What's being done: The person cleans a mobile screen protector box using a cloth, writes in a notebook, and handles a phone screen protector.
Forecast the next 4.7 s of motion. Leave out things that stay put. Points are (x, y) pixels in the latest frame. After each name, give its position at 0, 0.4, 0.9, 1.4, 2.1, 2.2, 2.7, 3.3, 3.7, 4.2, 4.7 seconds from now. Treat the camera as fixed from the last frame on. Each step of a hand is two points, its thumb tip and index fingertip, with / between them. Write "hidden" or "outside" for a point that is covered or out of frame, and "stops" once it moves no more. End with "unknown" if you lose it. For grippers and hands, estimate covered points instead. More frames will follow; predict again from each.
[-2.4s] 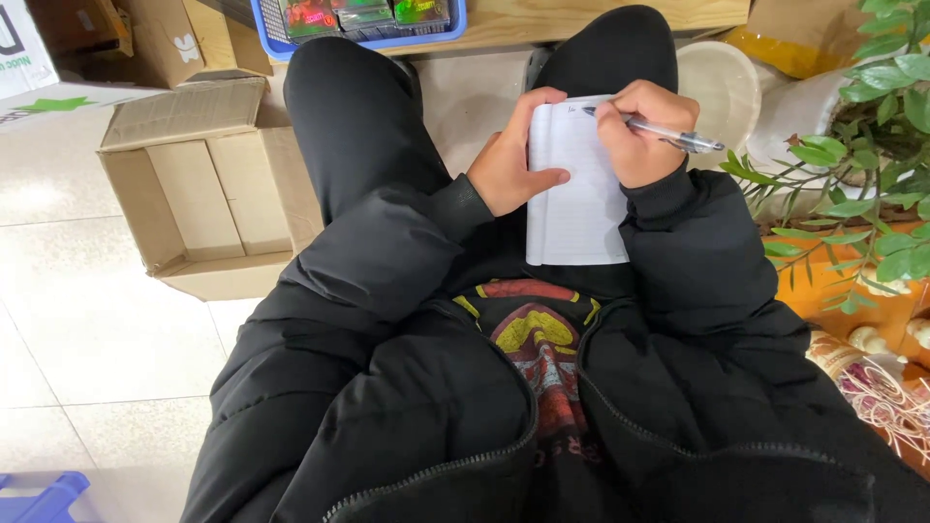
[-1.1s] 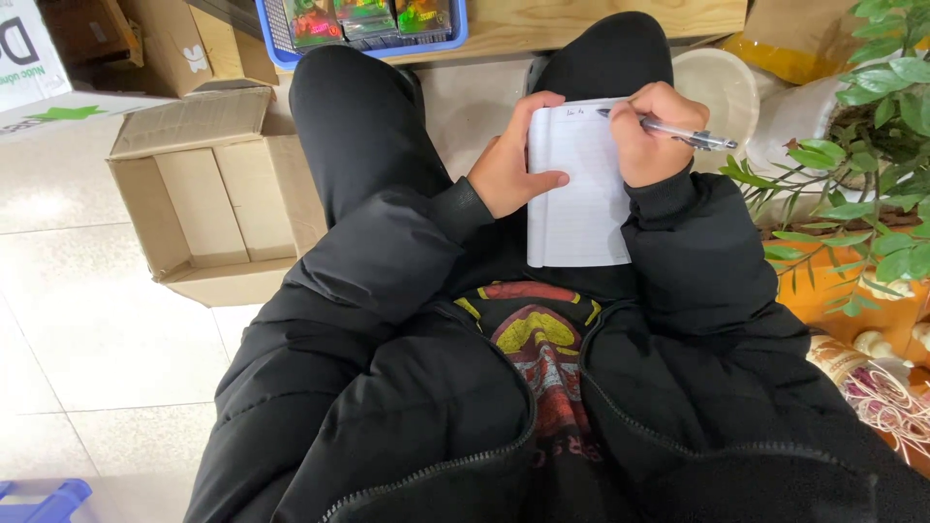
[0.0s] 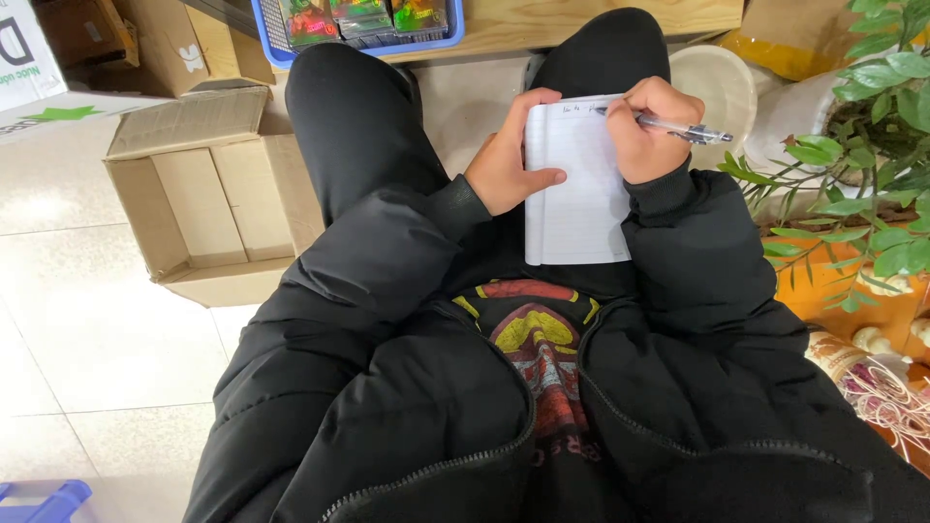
clear ballpoint pen: (664, 125) (667, 123) (671, 118) (683, 125) (681, 122) (681, 123) (682, 123) (702, 117) (690, 114) (701, 113) (655, 164)
left hand: (561, 178)/(556, 102) (561, 176)/(556, 102) (559, 178)/(554, 100) (561, 177)/(555, 102) (560, 177)/(555, 99) (561, 176)/(556, 98) (561, 176)/(555, 100) (562, 178)/(554, 94) (561, 177)/(553, 91) (563, 175)/(553, 89) (552, 150)/(521, 68)
right hand: (619, 101)/(629, 121) (622, 100)/(635, 120) (623, 97)/(639, 117) (635, 102)/(640, 121) (635, 96)/(644, 120) (637, 100)/(645, 118) (638, 95)/(649, 119) (660, 85)/(664, 109) (643, 94)/(651, 114) (682, 72)/(674, 82) (652, 134)/(640, 148)

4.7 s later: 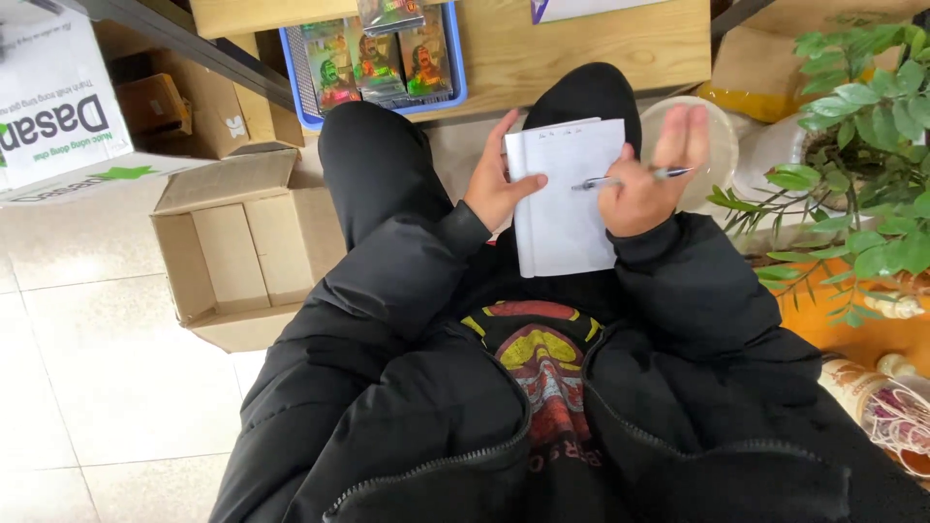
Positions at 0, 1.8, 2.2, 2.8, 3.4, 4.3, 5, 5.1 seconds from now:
white lined notebook: (567, 198) hidden outside outside outside stops
clear ballpoint pen: (634, 177) hidden hidden outside outside stops
left hand: (546, 177)/(516, 113) (555, 131)/(556, 115) (555, 133)/(557, 118) (552, 131)/(552, 117) (527, 84)/(525, 65) outside outside outside

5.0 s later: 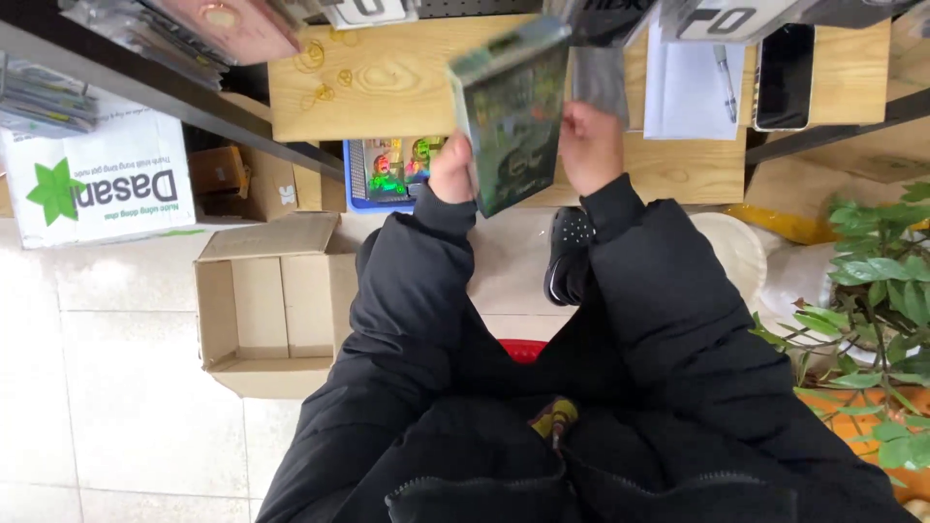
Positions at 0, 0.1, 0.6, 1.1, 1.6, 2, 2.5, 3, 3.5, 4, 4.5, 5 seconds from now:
holographic screen protector box: (511, 116) (513, 104) (520, 113) (517, 101) (516, 121) (527, 122) (530, 122) (511, 108) (493, 99) (499, 106) (506, 108) (498, 111)
left hand: (468, 142)/(509, 101) (489, 143)/(513, 79) (495, 131)/(517, 89) (538, 139)/(489, 68) (526, 146)/(525, 80) (544, 157)/(522, 80) (547, 164)/(528, 97) (531, 145)/(489, 63) (519, 126)/(460, 62) (526, 120)/(497, 65) (523, 159)/(489, 65) (478, 125)/(432, 78)
right hand: (540, 119)/(538, 120) (567, 103)/(556, 109) (549, 98)/(566, 40) (545, 121)/(548, 92) (556, 119)/(555, 110) (584, 97)/(571, 76) (597, 92)/(596, 60) (558, 109)/(538, 103) (535, 123)/(536, 129) (520, 117)/(533, 97) (555, 108)/(553, 113) (583, 89)/(552, 93)

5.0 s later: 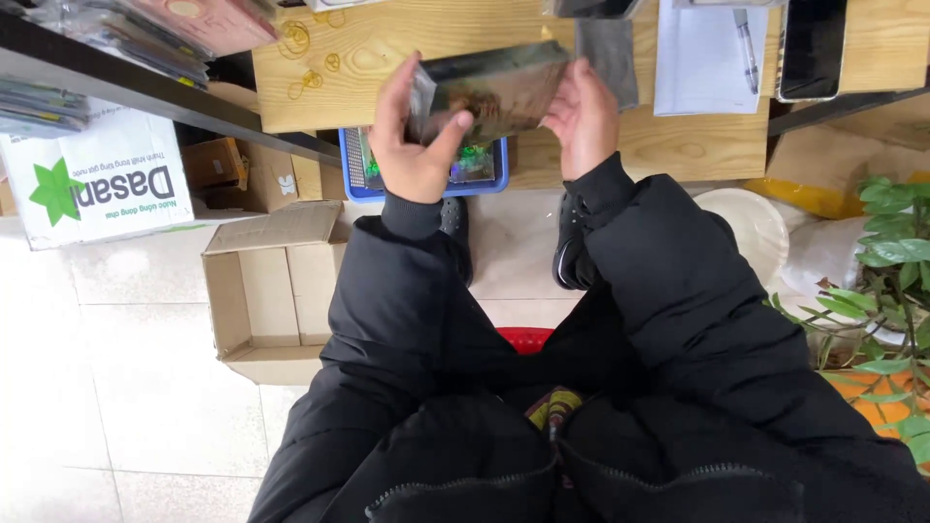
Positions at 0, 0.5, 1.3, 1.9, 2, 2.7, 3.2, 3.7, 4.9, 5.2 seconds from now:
holographic screen protector box: (488, 93) (466, 87) (379, 67) (385, 66) (391, 71) (368, 77) stops
stack of white-sleeved screen protectors: hidden hidden (548, 84) (531, 101) (531, 106) (532, 112) (463, 65) (456, 78) (420, 103) (417, 98)
left hand: (466, 111)/(413, 61) (430, 86)/(385, 56) (317, 95)/(325, 91) (391, 122)/(393, 136) (396, 131)/(394, 136) (527, 137)/(471, 76) (511, 77)/(432, 31) (501, 80)/(439, 44) (448, 129)/(443, 143) (436, 122)/(432, 135)
right hand: (583, 63)/(550, 69) (561, 71)/(529, 72) (586, 71)/(595, 60) (571, 74)/(580, 61) (570, 77)/(576, 63) (546, 85)/(558, 84) (502, 89)/(501, 68) (496, 89)/(504, 80) (484, 107)/(486, 106) (497, 115)/(496, 121)

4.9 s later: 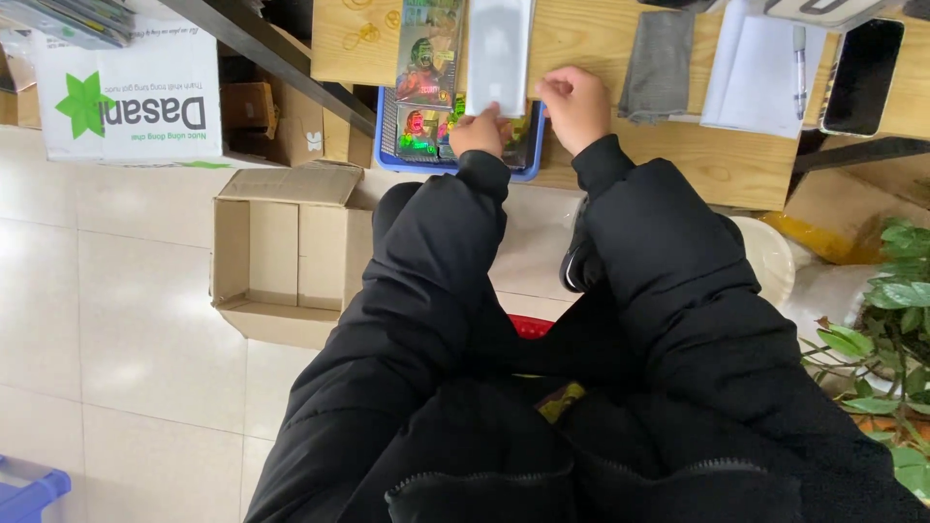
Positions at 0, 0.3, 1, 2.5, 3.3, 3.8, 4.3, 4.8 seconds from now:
stack of white-sleeved screen protectors: (498, 51) (495, 47) (517, 29) stops
single white paper sleeve: hidden hidden (501, 62) (604, 61) (654, 140) (663, 157) (575, 60) (584, 30)
black glass screen protector: hidden hidden hidden outside (668, 80) (721, 75) (724, 94) (682, 99)
left hand: (494, 105)/(486, 118) (484, 95)/(476, 108) (500, 108)/(492, 124) (557, 52)/(626, 74) (605, 108)/(665, 150) (630, 179)/(660, 177) (558, 65)/(536, 1) (590, 93)/(578, 55)
right hand: (538, 83)/(540, 84) (551, 93)/(548, 99) (544, 90)/(544, 99) (586, 140)/(578, 117) (708, 104)/(665, 35) (804, 61)/(702, 27) (826, 46)/(754, 19) (772, 44)/(719, 15)

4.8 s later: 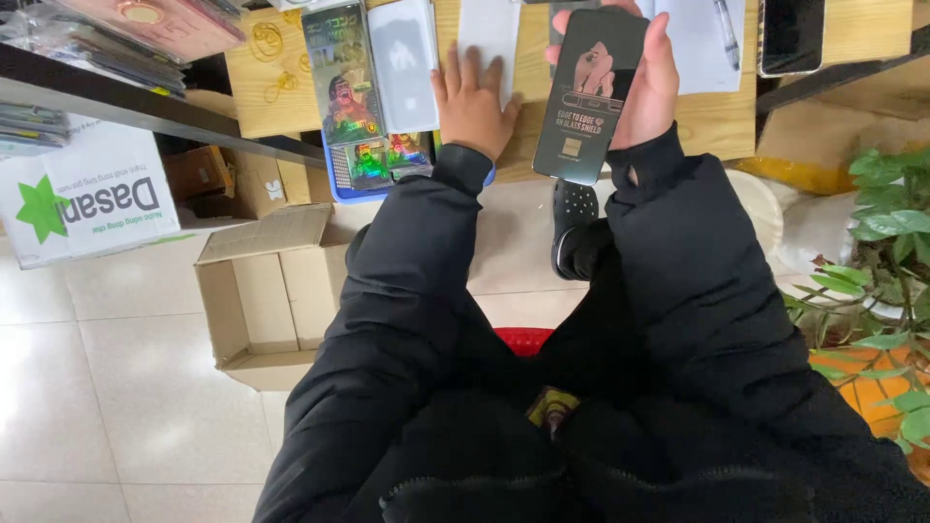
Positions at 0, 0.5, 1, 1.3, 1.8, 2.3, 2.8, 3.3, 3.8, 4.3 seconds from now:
single white paper sleeve: (487, 41) (423, 85) stops
black glass screen protector: (590, 96) (550, 122) (484, 133) (497, 135) (494, 135) (446, 120) (464, 125) (507, 146) (452, 121) (499, 135)
left hand: (518, 95)/(498, 59) (491, 90)/(599, 126) (438, 105)/(525, 113) (454, 104)/(534, 102) (453, 103)/(503, 103) (392, 84)/(473, 67) (418, 87)/(476, 88) (478, 111)/(545, 129) (401, 82)/(467, 73) (455, 95)/(516, 75)
right hand: (661, 25)/(604, 6) (603, 47)/(559, 30) (560, 60)/(548, 89) (539, 141)/(537, 52) (511, 186)/(482, 106) (472, 243)/(431, 179) (485, 234)/(443, 168) (554, 150)/(539, 70) (485, 234)/(450, 165) (503, 219)/(458, 151)

